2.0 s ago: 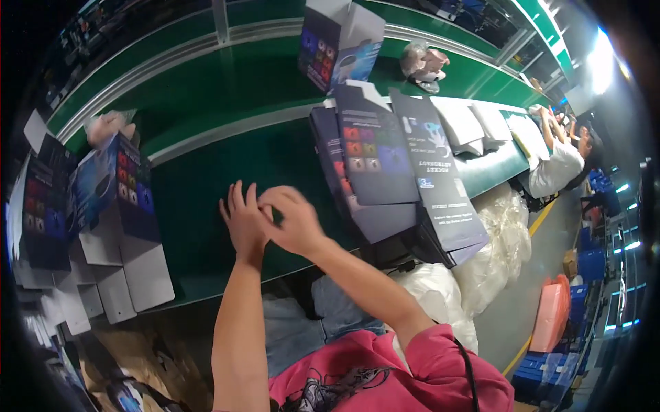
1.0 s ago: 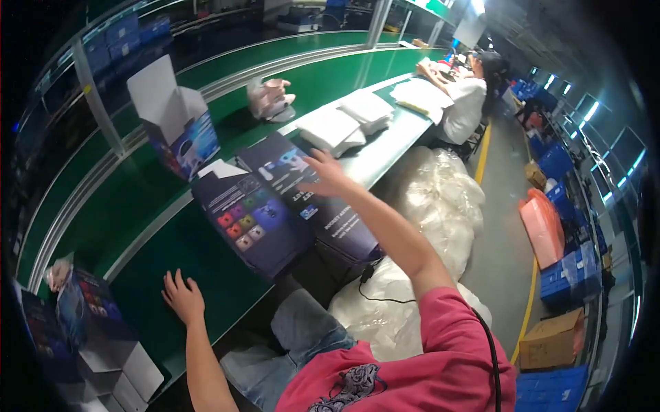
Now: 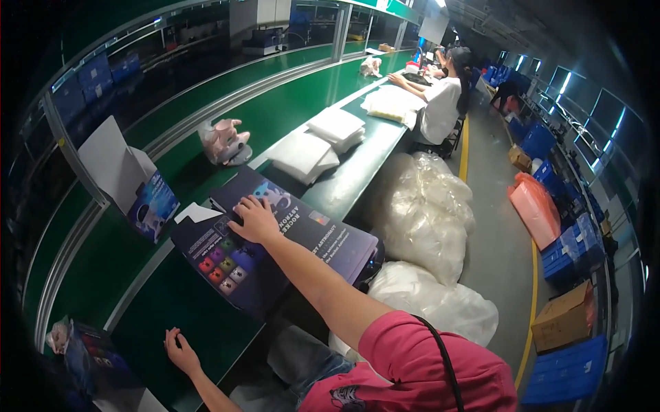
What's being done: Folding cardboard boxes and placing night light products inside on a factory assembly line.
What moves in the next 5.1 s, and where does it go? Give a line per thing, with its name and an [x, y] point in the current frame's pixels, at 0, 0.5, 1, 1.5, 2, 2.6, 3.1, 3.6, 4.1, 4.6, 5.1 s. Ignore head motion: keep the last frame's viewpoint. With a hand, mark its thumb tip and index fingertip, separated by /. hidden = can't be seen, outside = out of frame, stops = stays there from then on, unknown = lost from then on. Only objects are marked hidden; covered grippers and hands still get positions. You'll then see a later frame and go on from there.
left hand: [178, 335]/[179, 330] [179, 334]/[179, 332] [182, 331]/[182, 329] [181, 329]/[182, 326] [185, 324]/[185, 320] [181, 318]/[182, 316] [143, 285]/[132, 279] [133, 281]/[119, 283] [133, 284]/[127, 285] [135, 284]/[129, 282] [135, 286]/[133, 286]
right hand: [232, 225]/[239, 209] [234, 221]/[240, 206] [237, 219]/[243, 204] [238, 217]/[244, 202] [241, 213]/[247, 200] [245, 210]/[250, 197] stops

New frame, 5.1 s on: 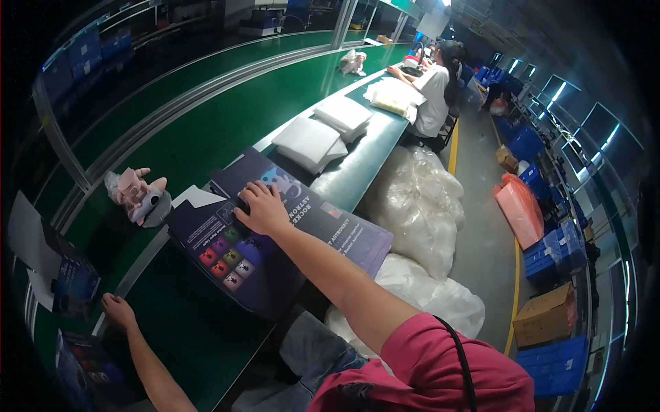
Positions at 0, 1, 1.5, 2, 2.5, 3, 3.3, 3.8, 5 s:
open blue printed night light box: [90, 371] [90, 371] [90, 371] [90, 371] [90, 371] [90, 371] [90, 371] hidden outside
left hand: [114, 297]/[112, 297] [115, 296]/[113, 297] [115, 296]/[114, 297] [115, 296]/[114, 298] [116, 294]/[114, 296] [135, 288]/[136, 289] [168, 353]/[157, 348] [170, 392]/[159, 390] outside

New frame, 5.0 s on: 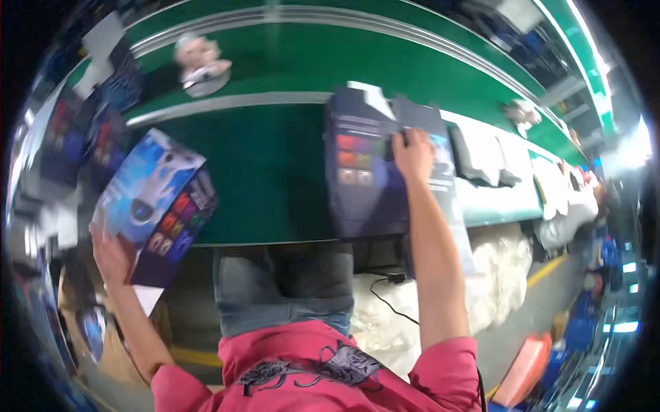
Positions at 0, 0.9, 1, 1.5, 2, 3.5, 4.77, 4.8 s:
open blue printed night light box: [155, 206] [229, 128] [244, 127] [255, 122] stops
left hand: [104, 221]/[115, 198] [205, 174]/[182, 158] [226, 176]/[209, 160] [227, 178]/[219, 166] [238, 176]/[229, 164] [237, 201]/[227, 207] [231, 187]/[225, 197] [232, 188]/[225, 197]
right hand: [398, 136]/[411, 132] [404, 136]/[418, 130] [406, 137]/[419, 131] [408, 137]/[419, 132] [417, 136]/[428, 132] [401, 141]/[416, 134] stops

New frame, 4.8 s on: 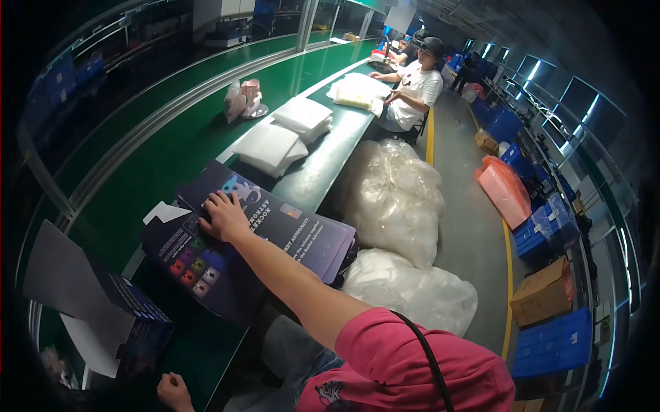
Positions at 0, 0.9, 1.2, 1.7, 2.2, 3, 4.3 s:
left hand: [169, 373]/[174, 383] [168, 371]/[172, 381] [167, 371]/[172, 381] [161, 376]/[150, 366] [166, 378]/[152, 370] [167, 356]/[160, 352] [159, 328]/[149, 319]

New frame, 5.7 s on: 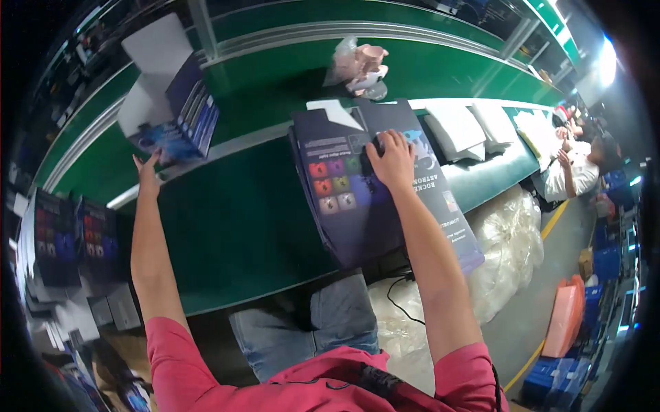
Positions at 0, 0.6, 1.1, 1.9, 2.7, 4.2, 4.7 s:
open blue printed night light box: [173, 115] [248, 53] [256, 58] [219, 116] stops
left hand: [167, 147]/[150, 149] [239, 83]/[208, 70] [203, 63]/[193, 50] [171, 214]/[165, 206] [177, 213]/[171, 206] [183, 217]/[177, 210] [177, 217]/[171, 208]
right hand: [375, 147]/[388, 135] [376, 151]/[389, 139] [378, 151]/[391, 139] [379, 145]/[392, 134] [386, 145]/[397, 134] [407, 147]/[417, 139] [397, 153]/[407, 144]

